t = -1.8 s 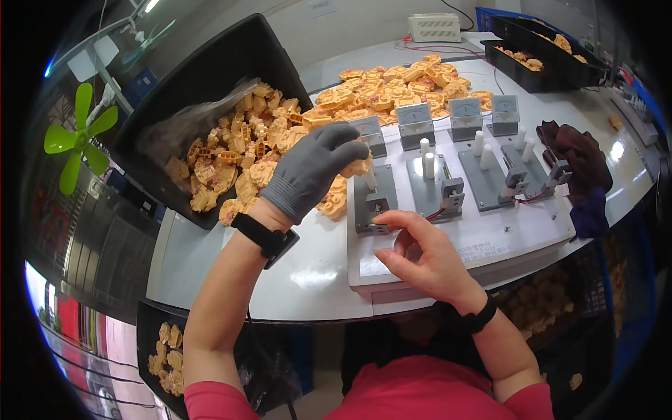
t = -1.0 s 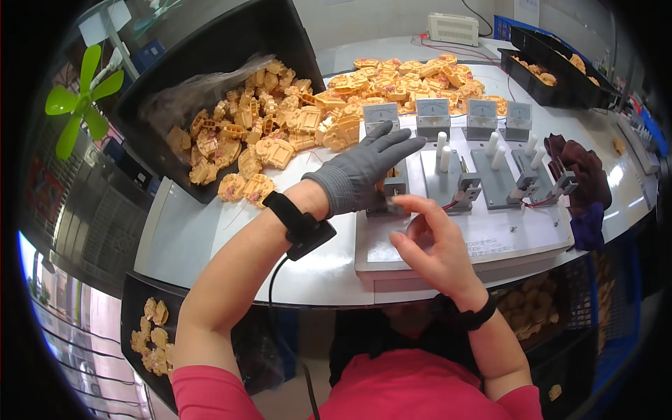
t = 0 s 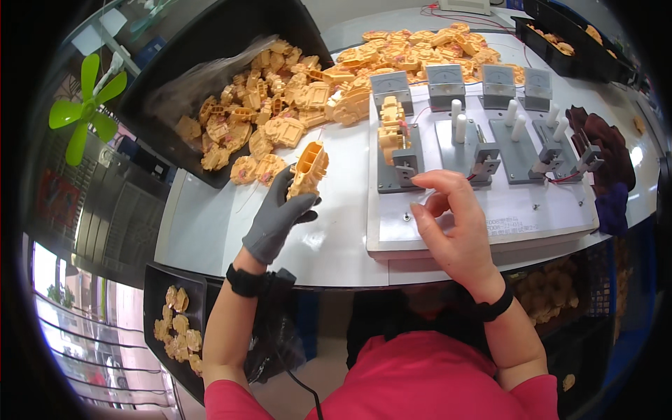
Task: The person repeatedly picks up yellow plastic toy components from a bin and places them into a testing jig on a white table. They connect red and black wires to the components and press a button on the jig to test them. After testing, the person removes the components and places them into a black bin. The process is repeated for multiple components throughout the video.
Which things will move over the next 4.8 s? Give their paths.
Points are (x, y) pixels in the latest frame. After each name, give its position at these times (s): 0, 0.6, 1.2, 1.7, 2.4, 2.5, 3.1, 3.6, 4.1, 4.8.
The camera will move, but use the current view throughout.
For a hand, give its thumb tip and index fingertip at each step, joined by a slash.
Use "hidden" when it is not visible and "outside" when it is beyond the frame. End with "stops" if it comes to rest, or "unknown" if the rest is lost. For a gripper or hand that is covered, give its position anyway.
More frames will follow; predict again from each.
yellow plastic gearbox: (308, 171) (325, 179) (331, 149) (370, 94) (399, 72) (401, 69) (442, 96) (454, 100) (461, 123) (461, 123)
yellow plastic gearbox: (271, 169) (271, 169) hidden hidden hidden hidden hidden hidden (267, 172) (282, 190)
left hand: (313, 193)/(303, 169) (334, 214)/(309, 157) (271, 144)/(341, 137) (346, 119)/(371, 105) (382, 106)/(397, 87) (390, 108)/(396, 80) (435, 122)/(440, 91) (453, 154)/(469, 123) (269, 177)/(254, 155) (276, 197)/(279, 181)
right hand: (417, 212)/(419, 181) (493, 173)/(501, 144) (489, 180)/(493, 149) (479, 188)/(486, 161) (476, 199)/(480, 169) (475, 200)/(479, 175) (475, 203)/(479, 177) (474, 198)/(481, 171) (499, 178)/(505, 153) (505, 177)/(509, 156)

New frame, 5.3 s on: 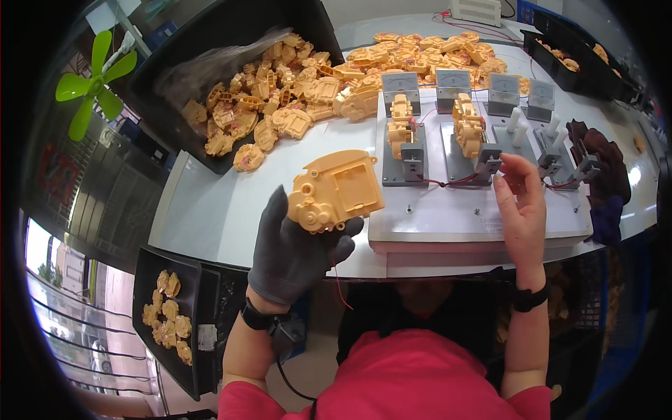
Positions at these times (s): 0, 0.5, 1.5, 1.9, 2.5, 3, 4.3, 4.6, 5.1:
yellow plastic gearbox: (336, 191) (336, 187) (345, 193) (350, 186) (387, 154) (504, 86) (526, 130) stops
left hand: (279, 183)/(332, 179) (273, 178)/(334, 173) (343, 226)/(328, 180) (339, 220)/(329, 173) (361, 166)/(366, 125) (497, 94)/(508, 76) (425, 197)/(450, 135) (273, 229)/(261, 206) (280, 228)/(259, 211)
right hand: (497, 181)/(502, 156) (488, 189)/(496, 154) (486, 191)/(495, 156) (504, 186)/(515, 155) (537, 179)/(545, 162) (536, 183)/(544, 177) (558, 179)/(567, 166) (632, 271)/(515, 178) (581, 362)/(378, 344)

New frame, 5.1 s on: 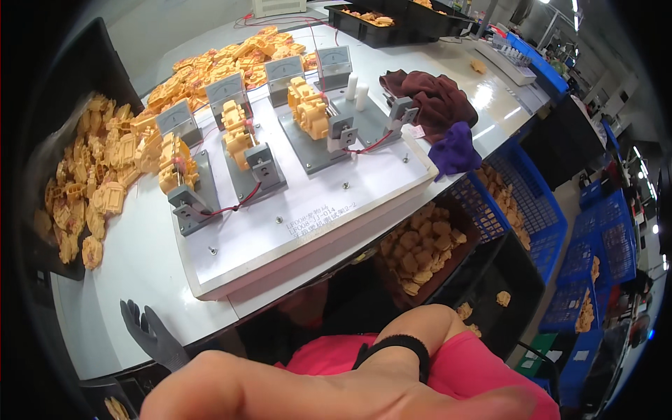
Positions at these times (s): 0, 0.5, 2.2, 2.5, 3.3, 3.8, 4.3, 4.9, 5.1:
left hand: (144, 310)/(121, 302) (149, 310)/(124, 303) (155, 296)/(138, 291) (154, 300)/(138, 294) (149, 292)/(129, 280) (158, 317)/(135, 304) (155, 325)/(142, 312) stops
right hand: outside outside outside outside (373, 200)/(348, 232) (375, 186)/(364, 197) (376, 172)/(374, 169) (373, 194)/(369, 185) (371, 190)/(370, 184)

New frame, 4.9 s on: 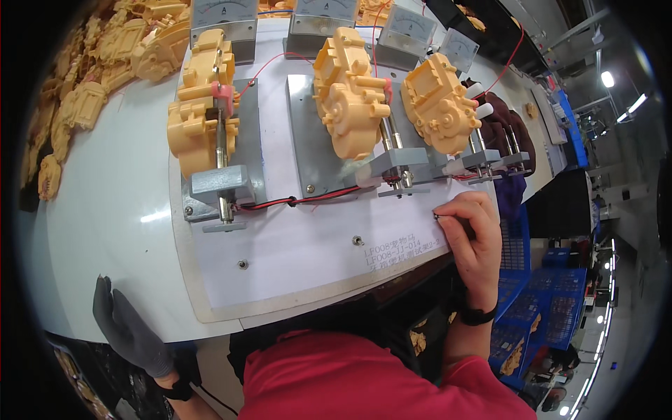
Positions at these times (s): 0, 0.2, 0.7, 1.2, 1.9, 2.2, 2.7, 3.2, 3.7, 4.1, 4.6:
left hand: (116, 300)/(99, 280) (118, 300)/(100, 280) (119, 295)/(103, 277) (123, 299)/(108, 279) (125, 295)/(109, 276) (126, 297)/(111, 278) (128, 299)/(111, 282) (127, 300)/(110, 282) (134, 289)/(118, 270) (136, 292)/(119, 272) (124, 286)/(107, 269)
right hand: (439, 221)/(441, 210) (440, 216)/(442, 210) (435, 240)/(444, 221) (378, 238)/(379, 231) (336, 274)/(332, 253) (274, 265)/(262, 243) (273, 259)/(264, 252) (274, 261)/(266, 250) (283, 254)/(276, 247) (272, 263)/(262, 254) (249, 263)/(252, 255)

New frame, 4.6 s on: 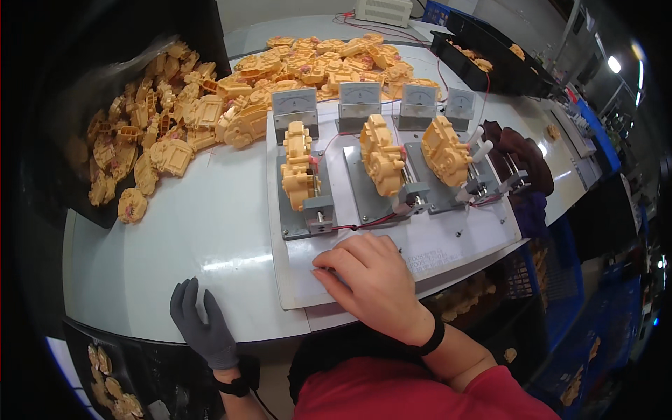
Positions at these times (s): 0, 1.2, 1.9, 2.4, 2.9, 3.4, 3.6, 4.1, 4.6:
right hand: (322, 272)/(325, 264) (450, 232)/(453, 225) (452, 231)/(459, 230) (453, 228)/(460, 226) (466, 232)/(460, 222) (466, 232)/(463, 225) (460, 240)/(463, 219) (409, 250)/(407, 239) (410, 249)/(407, 241)

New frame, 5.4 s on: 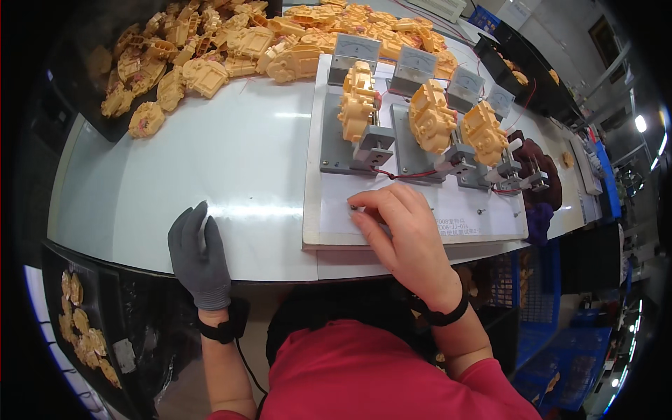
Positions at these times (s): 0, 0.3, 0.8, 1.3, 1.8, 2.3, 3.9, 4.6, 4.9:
left hand: (205, 224)/(201, 206) (205, 226)/(199, 208) (205, 225)/(200, 207) (206, 225)/(201, 208) (339, 213)/(337, 195) (319, 214)/(317, 194) (327, 212)/(328, 193) (329, 212)/(327, 196) unknown
right hand: (359, 217)/(360, 205) (360, 212)/(359, 203) (358, 210)/(361, 204) (358, 209)/(362, 197) (381, 201)/(380, 191) (371, 214)/(375, 209) (360, 212)/(365, 208) stops

